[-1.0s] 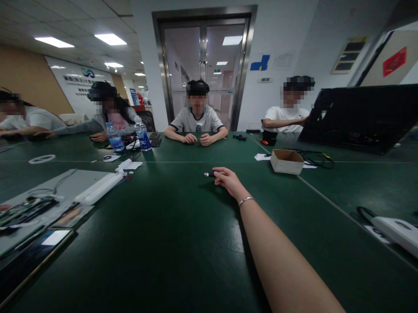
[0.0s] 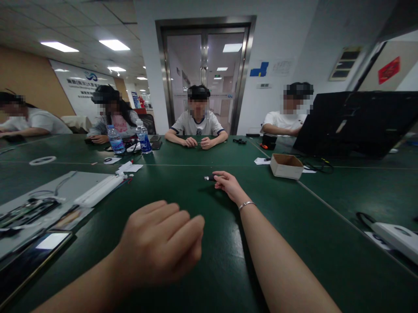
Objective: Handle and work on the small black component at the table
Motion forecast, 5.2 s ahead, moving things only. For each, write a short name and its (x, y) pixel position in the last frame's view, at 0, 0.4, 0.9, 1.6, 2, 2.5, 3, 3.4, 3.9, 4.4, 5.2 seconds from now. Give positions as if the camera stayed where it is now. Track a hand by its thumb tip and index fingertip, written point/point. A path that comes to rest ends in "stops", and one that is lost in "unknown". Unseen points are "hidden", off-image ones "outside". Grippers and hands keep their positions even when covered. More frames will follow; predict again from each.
left hand: (197, 225)/(198, 222) (205, 173)/(204, 177) (206, 178)/(207, 174) (207, 178)/(207, 173) (207, 179)/(207, 174) (207, 177)/(205, 173) (206, 176)/(205, 174) (204, 175)/(204, 173) (206, 175)/(205, 173) (206, 174)/(206, 176) (205, 172)/(203, 178)
right hand: (212, 177)/(213, 174) (210, 179)/(211, 175) (211, 177)/(212, 175) (213, 173)/(214, 181) (211, 178)/(212, 171) (212, 177)/(213, 171) (211, 178)/(214, 169) (230, 163)/(247, 162) (214, 170)/(211, 175) (210, 177)/(211, 174) (211, 176)/(210, 174)

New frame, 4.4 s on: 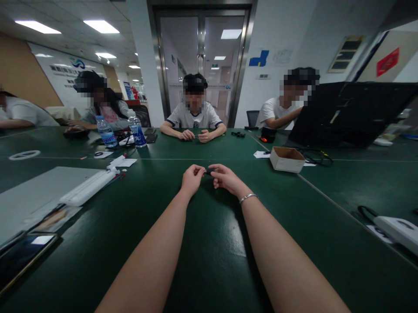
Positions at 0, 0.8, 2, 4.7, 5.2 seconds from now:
small black component with silver tip: (208, 172) (209, 173) (209, 173) hidden (191, 179)

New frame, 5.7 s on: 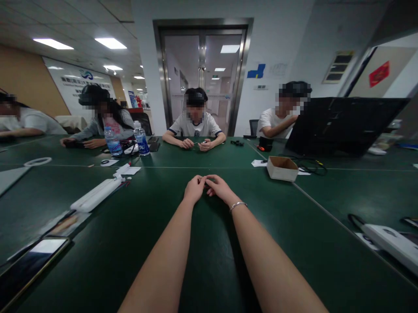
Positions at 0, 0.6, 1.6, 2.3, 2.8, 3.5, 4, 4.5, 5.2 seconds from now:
right hand: (205, 180)/(205, 178) (211, 175)/(214, 173) (210, 179)/(213, 173) (210, 180)/(213, 174) (209, 181)/(212, 174) (208, 181)/(212, 174) (208, 182)/(212, 175) (207, 181)/(211, 177) (209, 175)/(212, 178)

